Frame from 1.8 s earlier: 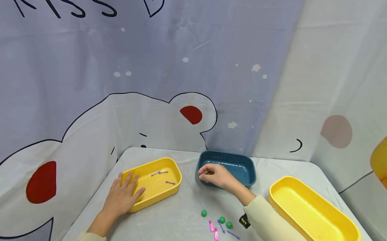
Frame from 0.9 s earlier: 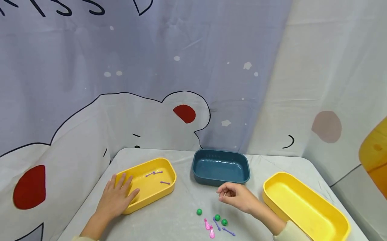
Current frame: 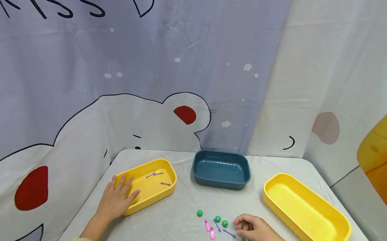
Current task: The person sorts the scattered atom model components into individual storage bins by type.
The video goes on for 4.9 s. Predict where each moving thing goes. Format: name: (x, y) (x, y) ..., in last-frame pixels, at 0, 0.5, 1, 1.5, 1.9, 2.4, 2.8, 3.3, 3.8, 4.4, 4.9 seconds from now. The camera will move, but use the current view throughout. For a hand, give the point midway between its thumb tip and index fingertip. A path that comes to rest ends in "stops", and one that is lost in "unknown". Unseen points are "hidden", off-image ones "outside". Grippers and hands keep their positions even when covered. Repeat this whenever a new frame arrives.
purple plastic bond stick: (229, 234) (229, 234) (229, 234) (230, 232) (233, 227) (226, 212) (221, 195) (211, 190) (196, 185) (182, 179) (170, 177)
right hand: (232, 227) (232, 232) (232, 233) (233, 232) (235, 226) (229, 212) (221, 195) (211, 188) (198, 182) (184, 176) (173, 174)

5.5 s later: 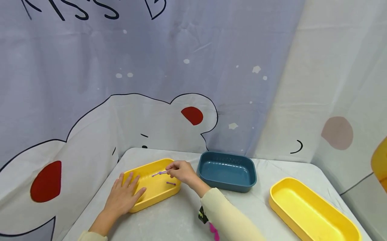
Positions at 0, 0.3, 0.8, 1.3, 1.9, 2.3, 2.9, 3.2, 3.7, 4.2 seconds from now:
purple plastic bond stick: (164, 172) (159, 172) (169, 179) stops
right hand: (166, 170) (160, 170) (156, 166) (170, 170) (192, 180) (208, 190) (226, 213) (227, 224) (226, 233) (222, 233)

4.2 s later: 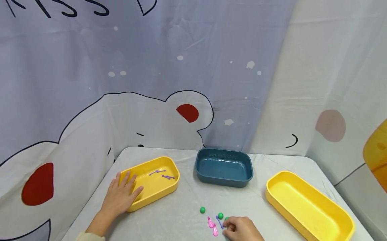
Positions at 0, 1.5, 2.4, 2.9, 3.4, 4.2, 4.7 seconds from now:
purple plastic bond stick: (220, 222) (218, 221) (204, 202) (192, 190) (181, 183) (164, 177) (153, 174)
right hand: (220, 229) (217, 219) (204, 200) (193, 188) (183, 181) (165, 176) (155, 174)

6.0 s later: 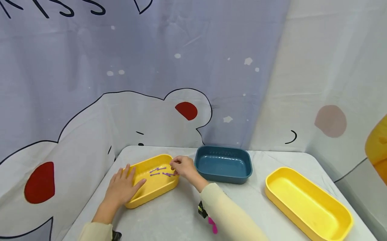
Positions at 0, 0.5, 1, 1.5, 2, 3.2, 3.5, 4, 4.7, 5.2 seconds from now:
green atom ball: (227, 215) (227, 215) (227, 215) (227, 215) (227, 215) (227, 215) (227, 214) (227, 213) (227, 205) (227, 187)
left hand: (139, 172) (160, 165) (177, 161) (190, 160) (198, 159) (208, 159) stops
right hand: (169, 163) (183, 163) (196, 167) (207, 177) (217, 189) (222, 214) (221, 214) (222, 213) (224, 206) (223, 187)

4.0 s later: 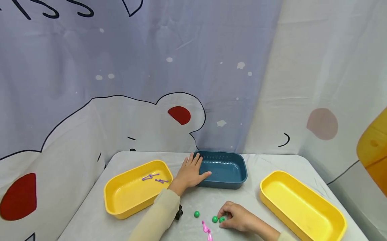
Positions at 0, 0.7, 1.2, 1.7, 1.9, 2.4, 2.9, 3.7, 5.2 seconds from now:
green atom ball: (222, 220) (222, 212) (221, 193) (221, 172) (221, 167) (219, 159) (220, 156) (209, 171) hidden
right hand: (217, 220) (219, 212) (217, 193) (216, 172) (216, 166) (215, 157) (216, 155) (217, 158) (212, 213)

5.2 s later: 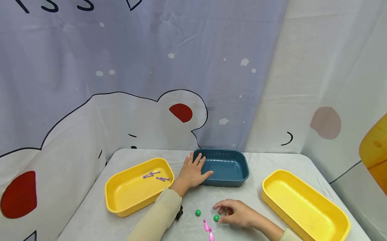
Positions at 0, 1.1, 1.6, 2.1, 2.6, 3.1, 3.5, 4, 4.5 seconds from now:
green atom ball: (216, 218) (218, 215) (221, 198) (223, 183) (224, 172) (224, 163) (224, 159) (225, 155) (227, 154)
right hand: (214, 213) (214, 216) (217, 199) (219, 183) (220, 171) (220, 163) (221, 158) (222, 155) (224, 153)

